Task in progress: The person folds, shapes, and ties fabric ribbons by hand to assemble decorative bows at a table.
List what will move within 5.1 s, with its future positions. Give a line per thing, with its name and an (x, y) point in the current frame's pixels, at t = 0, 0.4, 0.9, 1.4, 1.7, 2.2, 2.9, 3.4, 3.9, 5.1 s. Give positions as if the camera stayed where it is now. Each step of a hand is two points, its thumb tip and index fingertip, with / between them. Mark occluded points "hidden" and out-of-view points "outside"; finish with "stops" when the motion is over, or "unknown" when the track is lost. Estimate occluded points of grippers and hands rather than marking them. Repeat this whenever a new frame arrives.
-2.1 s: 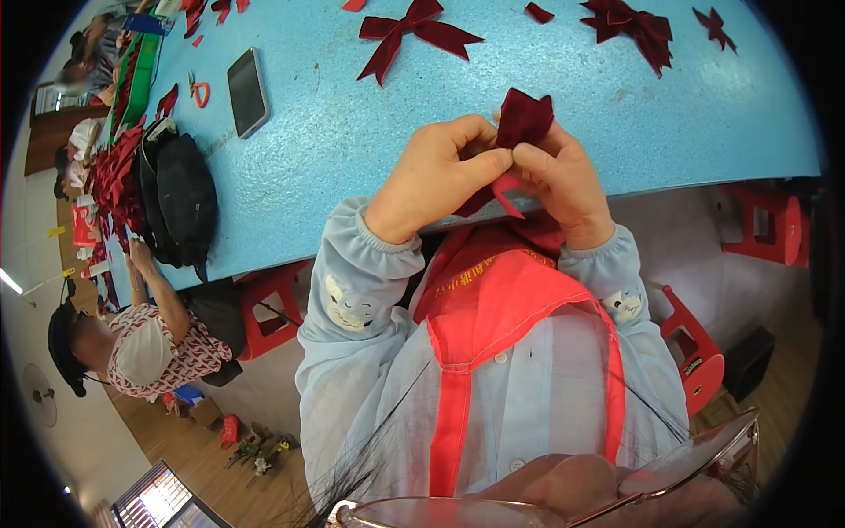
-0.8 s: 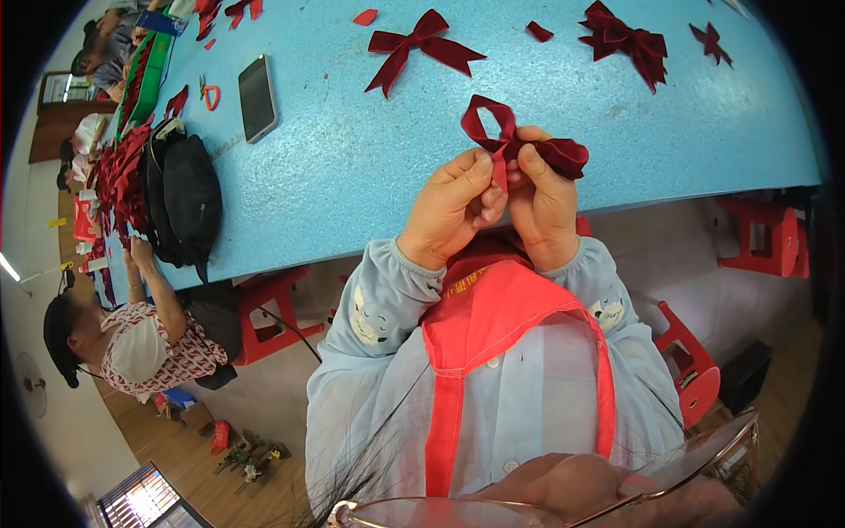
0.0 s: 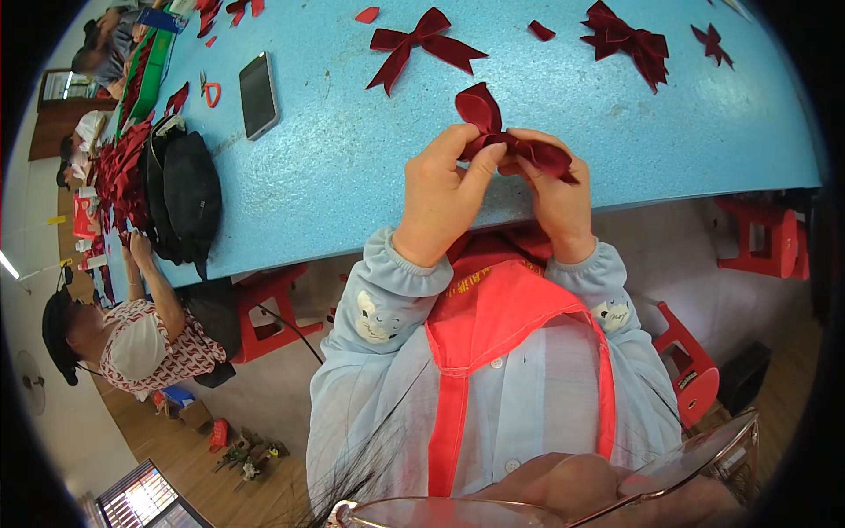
dark red velvet ribbon bow: (504, 140) (521, 135) (533, 136) (507, 142) (503, 148) (514, 149) (537, 155) (509, 141) (487, 136) (491, 140)
left hand: (494, 151)/(486, 141) (517, 167)/(521, 154) (516, 155)/(516, 158) (493, 138)/(496, 145) (484, 134)/(487, 140) (500, 151)/(500, 154) (516, 165)/(522, 162) (490, 150)/(496, 152) (467, 135)/(481, 137) (470, 147)/(471, 142)
right hand: (527, 154)/(517, 131) (531, 147)/(527, 131) (550, 127)/(538, 116) (531, 146)/(518, 137) (528, 151)/(523, 137) (515, 159)/(509, 144) (555, 129)/(536, 135) (539, 144)/(529, 127) (520, 153)/(504, 137) (519, 168)/(505, 135)

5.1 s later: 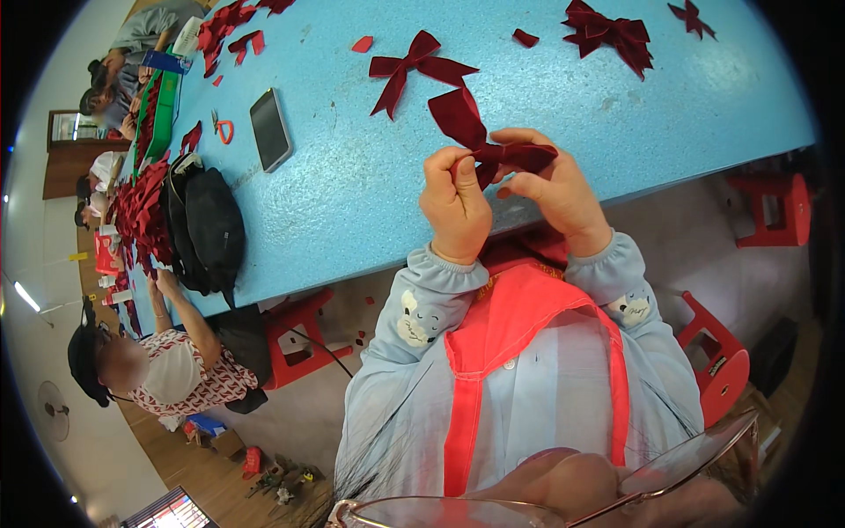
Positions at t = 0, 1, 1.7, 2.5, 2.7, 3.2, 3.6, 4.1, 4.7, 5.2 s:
dark red velvet ribbon bow: (487, 150) (519, 166) (516, 172) (508, 130) (507, 130) (521, 132) (526, 130) (543, 118) (535, 114) (529, 103)
left hand: (469, 160)/(469, 155) (494, 174)/(502, 178) (493, 199)/(513, 193) (468, 132)/(467, 119) (464, 122)/(447, 98) (512, 127)/(518, 124) (520, 121)/(528, 121) (535, 119)/(536, 116) (528, 108)/(534, 104) (519, 91)/(518, 91)
right hand: (515, 174)/(500, 144) (529, 173)/(513, 158) (534, 172)/(518, 165) (536, 116)/(523, 100) (534, 114)/(521, 100) (535, 112)/(522, 98) (541, 103)/(529, 93) (541, 94)/(530, 88) (539, 87)/(542, 81) (549, 90)/(541, 83)

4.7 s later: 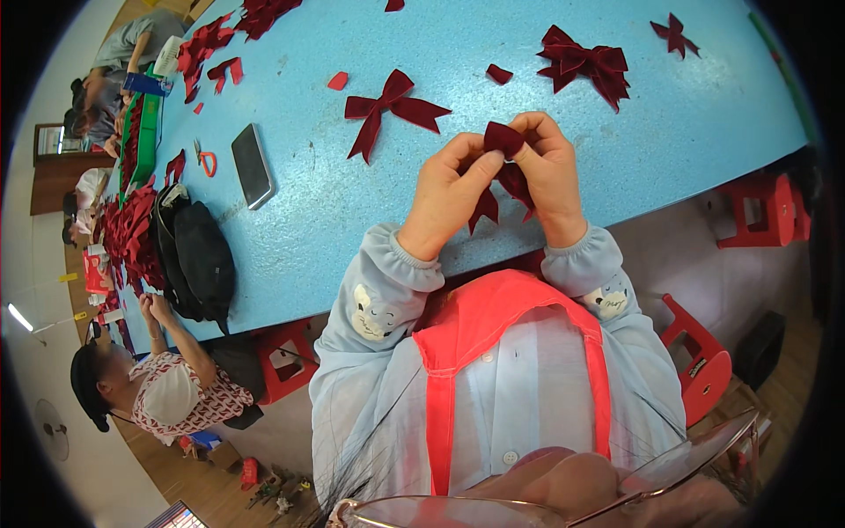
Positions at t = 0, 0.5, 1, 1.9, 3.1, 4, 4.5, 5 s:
dark red velvet ribbon bow: (504, 164) (499, 151) (503, 168) (516, 163) (524, 156) (518, 166) (531, 168) (526, 171)
left hand: (497, 158)/(504, 152) (489, 141)/(489, 138) (495, 140)/(497, 137) (511, 154)/(509, 154) (525, 172)/(522, 162) (515, 172)/(516, 162) (524, 181)/(524, 167) (517, 182)/(523, 163)
right hand: (509, 137)/(513, 128) (520, 137)/(512, 127) (521, 143)/(518, 127) (527, 143)/(528, 147) (533, 150)/(523, 144) (604, 125)/(601, 106) (560, 147)/(559, 114) (541, 174)/(542, 165)

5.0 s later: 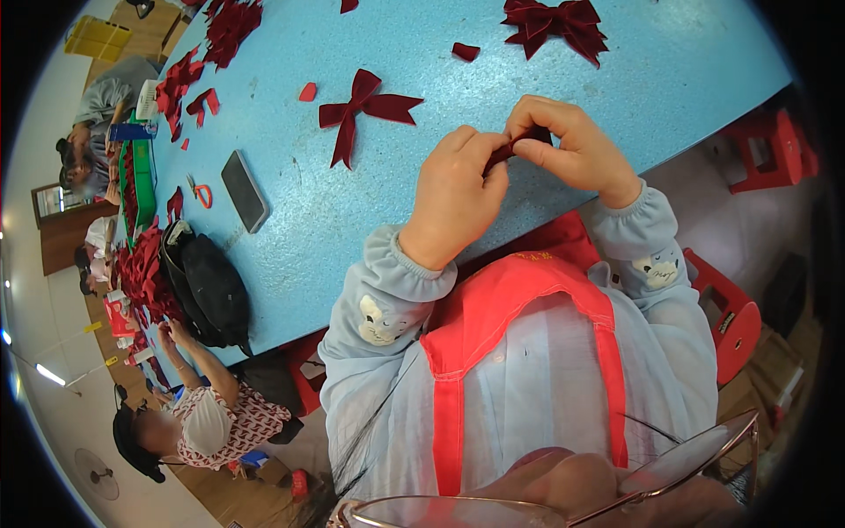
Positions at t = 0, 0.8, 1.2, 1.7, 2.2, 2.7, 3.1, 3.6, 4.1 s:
dark red velvet ribbon bow: (508, 149) (491, 142) (488, 130) (489, 121) (486, 130) (484, 130) (497, 142) (506, 133) (519, 132)
left hand: (501, 162)/(503, 141) (453, 139)/(459, 132) (471, 139)/(479, 137) (473, 135)/(479, 138) (480, 139)/(487, 136) (478, 138)/(484, 136) (496, 151)/(500, 151) (505, 150)/(513, 143) (517, 145)/(520, 130)
right hand: (525, 150)/(523, 139) (516, 132)/(513, 124) (526, 113)/(516, 91) (515, 114)/(503, 105) (518, 118)/(504, 103) (525, 120)/(512, 106) (519, 119)/(508, 107) (532, 103)/(519, 98) (544, 98)/(533, 100)

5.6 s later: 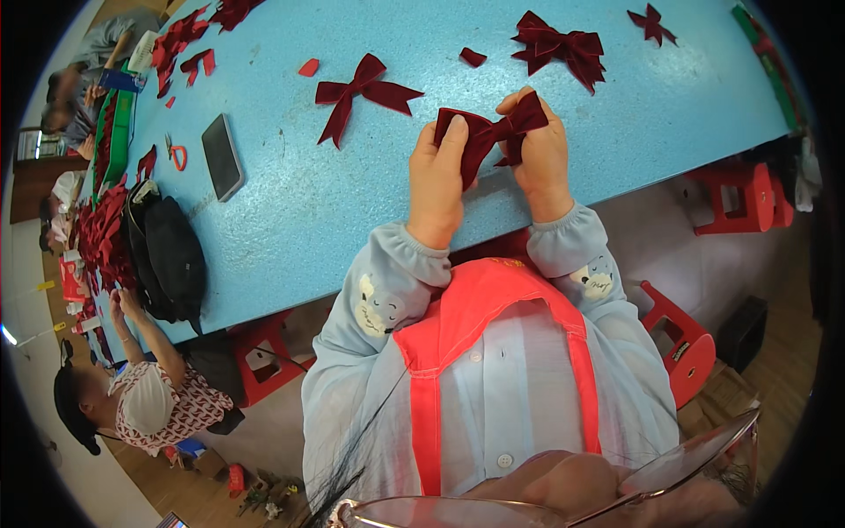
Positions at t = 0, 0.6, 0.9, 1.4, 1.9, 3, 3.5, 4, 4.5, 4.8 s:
dark red velvet ribbon bow: (494, 132) (488, 166) (507, 174) (519, 159) (523, 158) (515, 151) (511, 145) (506, 157) stops
left hand: (450, 120)/(466, 128) (436, 146)/(425, 130) (485, 203)/(489, 182) (511, 192)/(523, 168) (508, 191)/(521, 171) (493, 180)/(519, 156) (491, 178)/(510, 157) (471, 163)/(470, 150) (487, 168)/(483, 157) (481, 159)/(477, 153)
right hand: (523, 97)/(507, 110) (517, 140)/(509, 111) (534, 139)/(525, 124) (540, 146)/(533, 130) (537, 148)/(538, 137) (538, 179)/(542, 159) (549, 166)/(539, 152) (528, 184)/(507, 152) (529, 192)/(508, 162) (535, 189)/(520, 167)

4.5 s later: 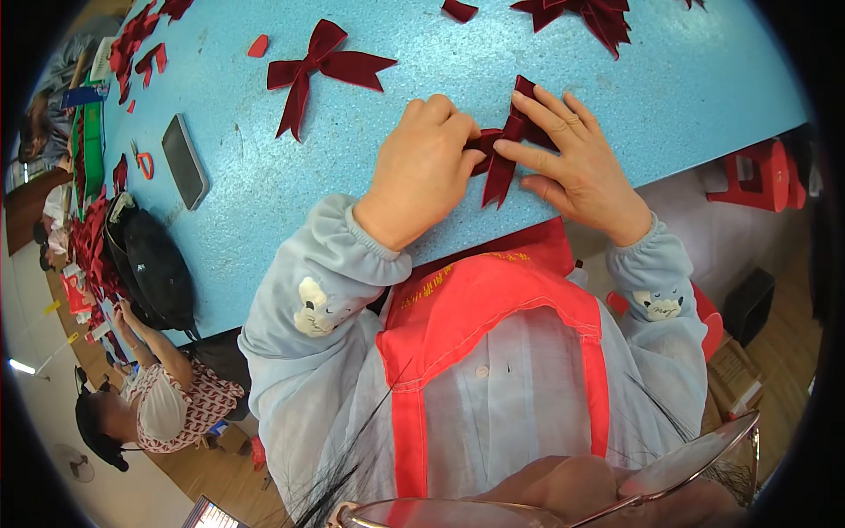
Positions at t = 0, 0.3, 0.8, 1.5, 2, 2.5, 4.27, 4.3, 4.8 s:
dark red velvet ribbon bow: (508, 137) (508, 135) (489, 124) (475, 119) (484, 116) (496, 118) (477, 157) (476, 159) (479, 150)
left hand: (479, 155)/(473, 141) (471, 145)/(466, 136) (481, 135)/(481, 109) (464, 138)/(463, 117) (467, 134)/(466, 117) (469, 152)/(457, 141) (451, 152)/(460, 142) (448, 153)/(457, 143) (446, 159)/(456, 134)
right hand: (532, 182)/(506, 148) (539, 178)/(521, 152) (505, 145)/(498, 118) (492, 131)/(501, 101) (492, 133)/(493, 108) (511, 126)/(504, 94) (489, 143)/(487, 136) (486, 145)/(484, 139) (492, 133)/(492, 120)

